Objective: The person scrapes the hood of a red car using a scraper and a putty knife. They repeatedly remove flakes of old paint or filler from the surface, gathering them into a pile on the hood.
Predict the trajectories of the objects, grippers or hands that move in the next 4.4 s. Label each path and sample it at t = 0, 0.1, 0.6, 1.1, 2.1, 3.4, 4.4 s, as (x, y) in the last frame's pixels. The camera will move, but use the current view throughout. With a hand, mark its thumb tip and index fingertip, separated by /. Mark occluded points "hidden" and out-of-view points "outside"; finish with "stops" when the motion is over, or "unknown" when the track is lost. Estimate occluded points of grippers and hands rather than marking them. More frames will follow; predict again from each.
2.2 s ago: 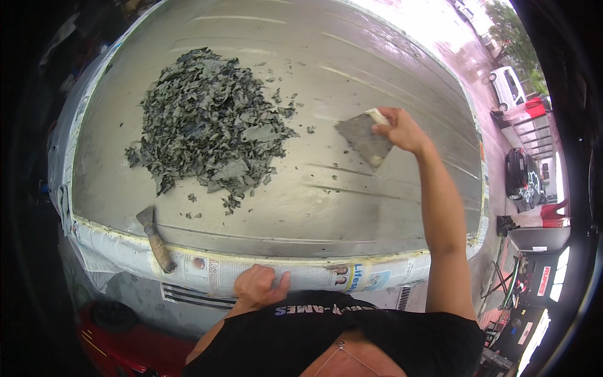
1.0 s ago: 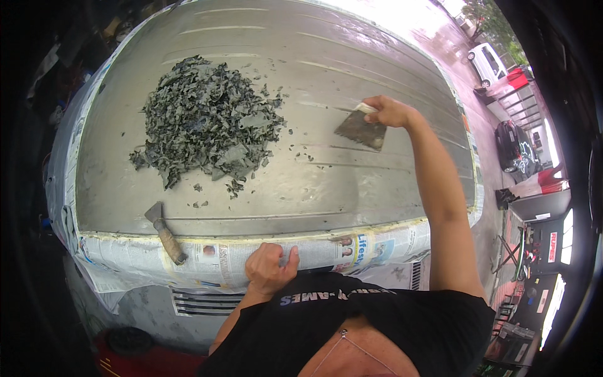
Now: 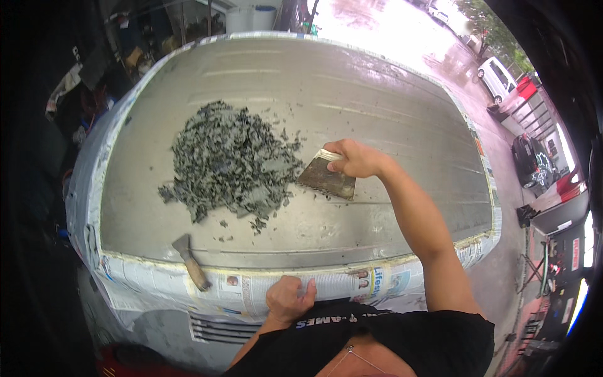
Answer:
wide metal scraper with white grip: (328, 175) (336, 164) (435, 203) (378, 181) (377, 199) stops
right hand: (334, 166)/(330, 154) (346, 161)/(342, 149) (440, 197)/(442, 192) (386, 177)/(398, 169) (388, 193)/(398, 182) (382, 189)/(393, 180) (385, 191)/(395, 185)

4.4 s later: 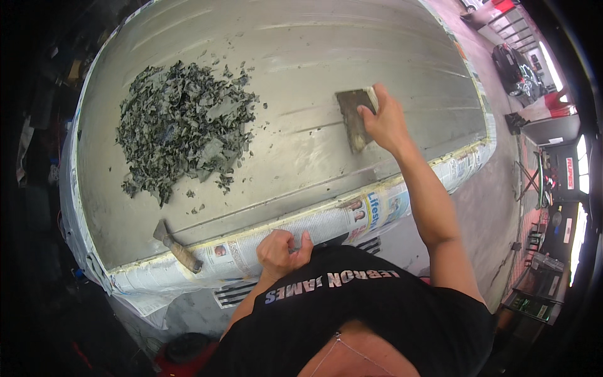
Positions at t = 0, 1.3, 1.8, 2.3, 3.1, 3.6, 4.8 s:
wide metal scraper with white grip: (356, 117) (361, 126) (352, 131) (363, 125) (426, 110) (307, 128) (402, 130)
left hand: (305, 233)/(292, 239) (307, 235)/(292, 241) (307, 236)/(292, 242) (308, 236)/(291, 241) (305, 235)/(289, 240) (298, 233)/(284, 240) (292, 233)/(280, 239)
right hand: (364, 106)/(375, 97) (368, 117)/(378, 105) (361, 118)/(371, 107) (365, 115)/(376, 104) (427, 105)/(434, 99) (322, 118)/(344, 99) (410, 128)/(415, 124)

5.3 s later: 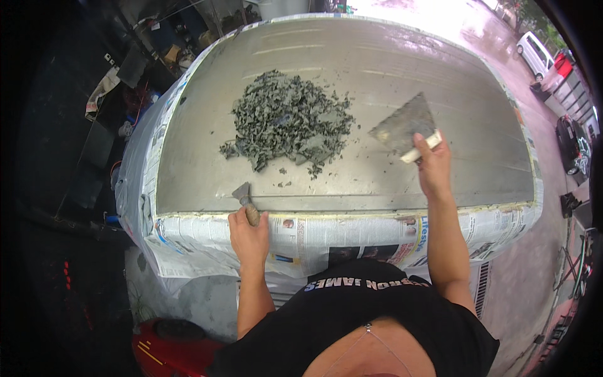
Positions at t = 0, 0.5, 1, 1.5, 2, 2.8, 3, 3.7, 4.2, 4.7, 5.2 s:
wide metal scraper with white grip: (408, 128) (342, 103) (310, 112) (309, 110) (328, 108) (328, 78) (308, 117) (329, 102) (481, 177) (456, 158) (461, 160)
putty knife with wooden handle: (248, 205) (263, 179) (278, 146) (261, 130) (264, 136) (267, 148) (261, 148) (227, 169) (244, 206) stops
left hand: (266, 215)/(243, 210) (264, 197)/(253, 189) (282, 164)/(268, 152) (264, 149)/(251, 139) (263, 154)/(252, 142) (268, 166)/(257, 153) (263, 165)/(250, 153) (234, 183)/(222, 180) (258, 214)/(242, 212) stops
right hand: (419, 137)/(420, 128) (353, 114)/(351, 105) (325, 121)/(319, 109) (330, 112)/(320, 105) (333, 93)/(330, 83) (336, 75)/(342, 64) (316, 109)/(310, 89) (342, 92)/(346, 80) (486, 172)/(490, 169) (466, 160)/(473, 161) (470, 164)/(476, 164)

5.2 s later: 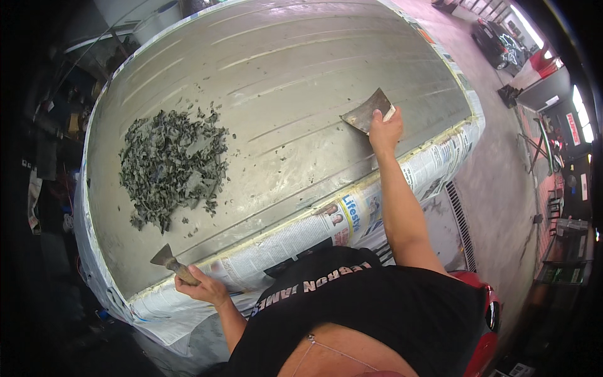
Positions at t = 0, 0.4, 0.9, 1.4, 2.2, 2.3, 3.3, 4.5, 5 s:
wide metal scraper with white grip: (368, 112) (380, 116) (385, 107) (377, 65) (294, 94) (303, 88) (371, 103) (266, 115) (347, 115)
right hand: (380, 112)/(388, 109) (386, 113)/(394, 109) (389, 97)/(390, 91) (379, 60)/(374, 58) (296, 88)/(286, 79) (302, 80)/(293, 72) (371, 96)/(375, 79) (263, 111)/(260, 101) (346, 107)/(352, 96)

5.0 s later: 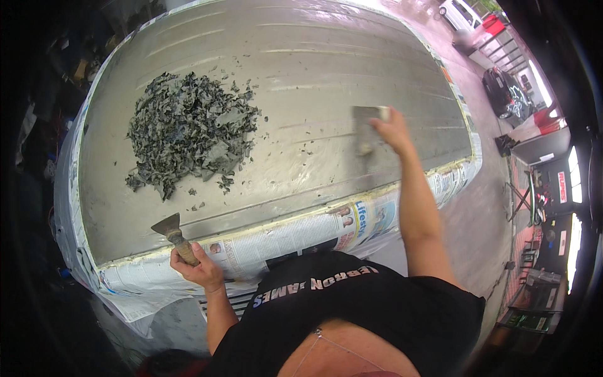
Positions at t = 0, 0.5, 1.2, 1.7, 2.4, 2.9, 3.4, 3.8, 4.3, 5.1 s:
wide metal scraper with white grip: (368, 128) (349, 117) (363, 136) (373, 133) (356, 130) (353, 133) (353, 131) (367, 128) (351, 137) (361, 135)
right hand: (371, 121)/(377, 112) (348, 106)/(357, 92) (365, 130)/(372, 122) (375, 122)/(378, 116) (359, 120)/(366, 109) (358, 122)/(363, 114) (358, 119)/(365, 110) (365, 117)/(368, 108) (353, 127)/(362, 117) (363, 127)/(368, 118)

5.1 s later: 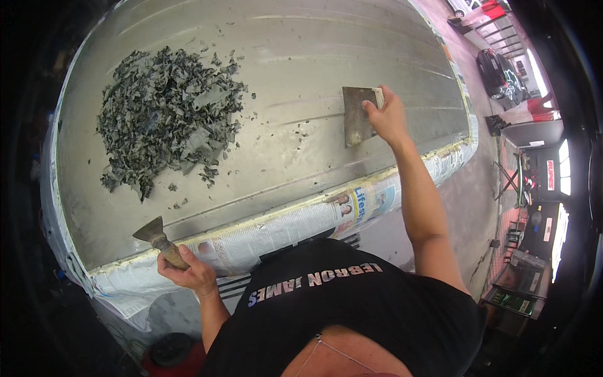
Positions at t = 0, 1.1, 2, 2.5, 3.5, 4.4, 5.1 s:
wide metal scraper with white grip: (361, 114) (424, 140) (438, 146) (427, 153) (377, 153) (267, 170) (359, 126)
putty knife with wooden handle: (161, 243) (158, 240) (155, 234) (155, 234) (156, 222) (162, 219) (163, 213)
left hand: (180, 248)/(163, 251) (175, 244)/(159, 247) (172, 240)/(157, 241) (172, 240)/(156, 242) (176, 230)/(159, 233) (182, 227)/(162, 231) (183, 223)/(164, 227)
right hand: (364, 106)/(369, 96) (433, 137)/(434, 133) (442, 147)/(447, 146) (434, 153)/(442, 151) (385, 154)/(394, 148) (275, 168)/(297, 148) (364, 122)/(372, 108)

